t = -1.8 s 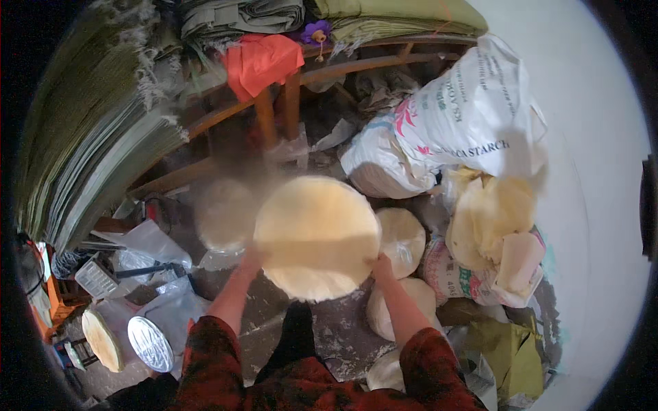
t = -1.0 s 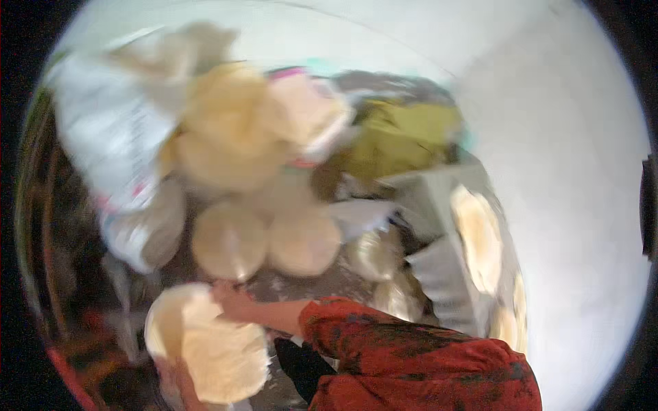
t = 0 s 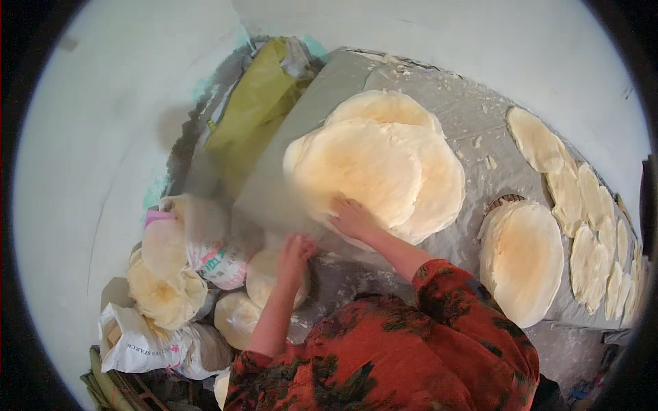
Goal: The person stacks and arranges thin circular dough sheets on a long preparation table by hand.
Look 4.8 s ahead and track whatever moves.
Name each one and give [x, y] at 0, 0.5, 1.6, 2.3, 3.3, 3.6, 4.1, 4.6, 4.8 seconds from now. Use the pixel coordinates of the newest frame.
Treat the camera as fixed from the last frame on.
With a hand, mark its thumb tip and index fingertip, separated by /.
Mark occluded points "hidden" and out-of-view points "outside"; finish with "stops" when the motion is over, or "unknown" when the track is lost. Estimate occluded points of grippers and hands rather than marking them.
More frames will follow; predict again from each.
bunch of thin round dough sheets: [355, 173] [325, 80] [384, 115] [377, 132] [388, 98] [411, 95] [411, 165] [406, 176] [409, 154]
left hand: [299, 240]/[297, 232] [308, 206]/[303, 207] [324, 198]/[320, 193] [308, 179]/[312, 179] [312, 183]/[316, 179] [339, 193]/[343, 190] [361, 198]/[362, 200] [360, 197]/[369, 195] [357, 195]/[360, 191]
right hand: [332, 219]/[335, 199] [354, 99]/[352, 103] [374, 162]/[370, 159] [391, 127]/[392, 128] [401, 83]/[404, 81] [418, 132]/[413, 128] [401, 199]/[403, 200] [381, 214]/[387, 208] [426, 152]/[426, 152]

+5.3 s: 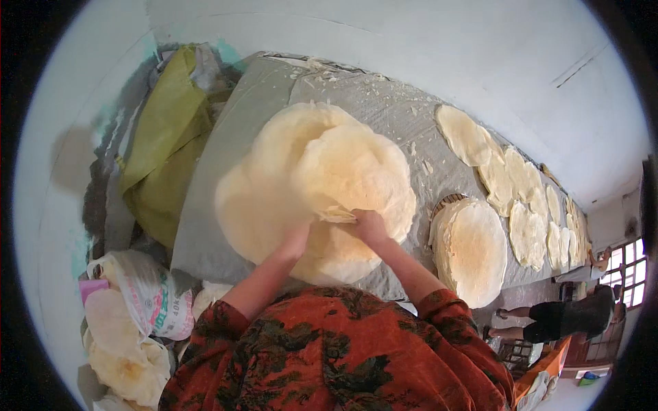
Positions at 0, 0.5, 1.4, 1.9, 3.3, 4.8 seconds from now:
bunch of thin round dough sheets: [355, 177] [349, 191] [347, 174] [395, 126] [350, 91] [313, 143]
left hand: [311, 216]/[309, 214] [309, 217]/[316, 218] [297, 216]/[304, 213] [296, 210]/[292, 207] [287, 173]/[288, 176] [282, 164]/[290, 164]
right hand: [356, 217]/[358, 216] [343, 237]/[343, 226] [350, 213]/[354, 212] [421, 132]/[419, 131] [349, 133]/[343, 129] [294, 181]/[303, 172]

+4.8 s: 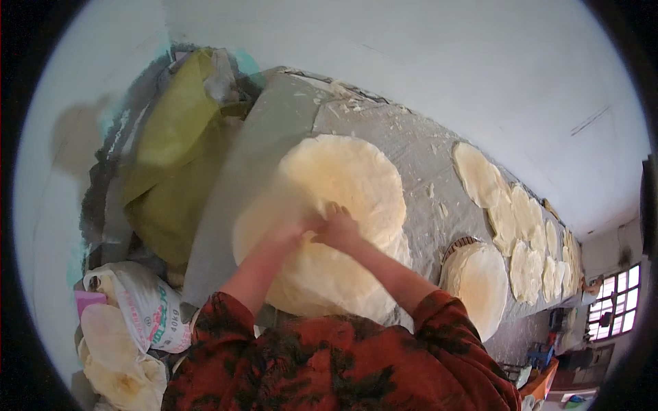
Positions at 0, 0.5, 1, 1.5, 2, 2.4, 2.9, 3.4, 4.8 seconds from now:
bunch of thin round dough sheets: [344, 185] [365, 100] [343, 181] [343, 182] [339, 166] [352, 149] [341, 185] [369, 140] [351, 185]
left hand: [312, 205]/[319, 205] [286, 221]/[284, 218] [299, 228]/[298, 227] [305, 225]/[305, 224] [306, 225]/[306, 218] [300, 221]/[298, 217] [311, 216]/[318, 212] [312, 224]/[307, 222] [328, 228]/[327, 208]
right hand: [321, 222]/[330, 212] [393, 141]/[385, 133] [344, 206]/[345, 202] [346, 206]/[347, 201] [365, 180]/[368, 175] [365, 194]/[359, 187] [329, 223]/[340, 211] [384, 180]/[378, 172] [340, 221]/[345, 217]

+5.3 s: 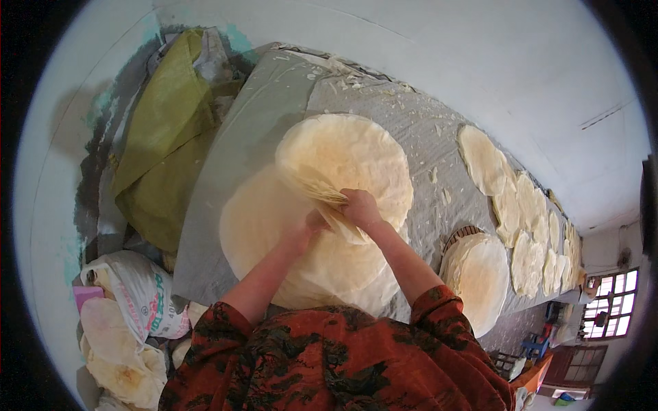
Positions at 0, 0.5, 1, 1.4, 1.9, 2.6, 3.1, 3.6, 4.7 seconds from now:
bunch of thin round dough sheets: [345, 167] [345, 166] [344, 171] [359, 80] [342, 176] [330, 244] [341, 238] [402, 162] [325, 226]
left hand: [316, 207]/[322, 195] [312, 219]/[312, 202] [313, 208]/[309, 197] [309, 206]/[310, 200] [309, 207]/[317, 201] [257, 238]/[280, 226] [239, 240]/[268, 232] [263, 219]/[279, 219] [275, 262]/[270, 239]
right hand: [337, 205]/[340, 201] [339, 204]/[342, 198] [325, 211]/[337, 199] [406, 121]/[401, 110] [331, 226]/[339, 207] [351, 289]/[345, 279] [379, 223]/[370, 207] [472, 135]/[453, 107] [405, 258]/[380, 250]

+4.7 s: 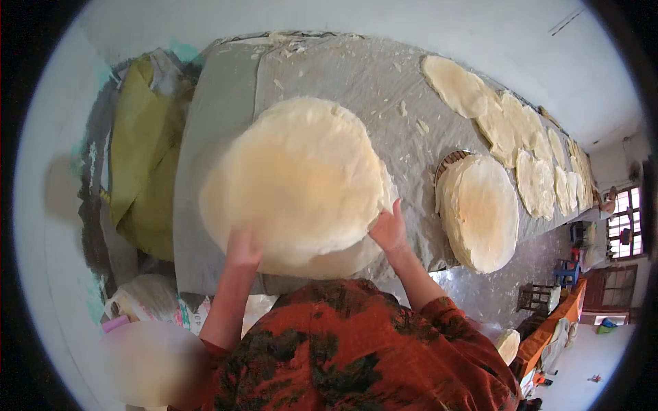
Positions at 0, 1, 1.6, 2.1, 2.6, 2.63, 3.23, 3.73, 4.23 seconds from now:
bunch of thin round dough sheets: [293, 183] [260, 319] outside outside outside outside outside outside hidden
left hand: [262, 234]/[254, 214] [260, 343]/[232, 326] outside outside outside outside outside [283, 396]/[274, 395] [278, 264]/[271, 254]
right hand: [393, 199]/[365, 197] [335, 195]/[317, 166] outside [280, 409]/[270, 405] [284, 407]/[291, 403] [283, 406]/[289, 403] [294, 402]/[298, 391] [308, 256]/[301, 235] [302, 218]/[299, 212]

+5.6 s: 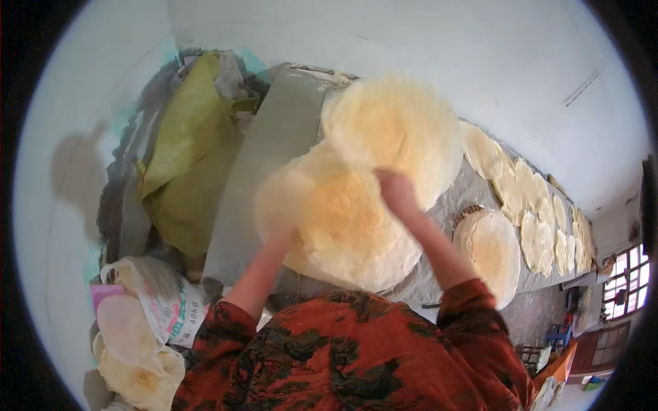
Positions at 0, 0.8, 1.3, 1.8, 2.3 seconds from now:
bunch of thin round dough sheets: [393, 139] [384, 126] [360, 198] [402, 155] [368, 202]
left hand: [297, 217]/[295, 217] [300, 239]/[294, 234] [316, 249]/[318, 249] [308, 237]/[310, 233] [325, 258]/[318, 254]
right hand: [382, 181]/[374, 175] [414, 130]/[409, 123] [362, 246]/[363, 239] [432, 139]/[429, 138] [379, 245]/[372, 240]

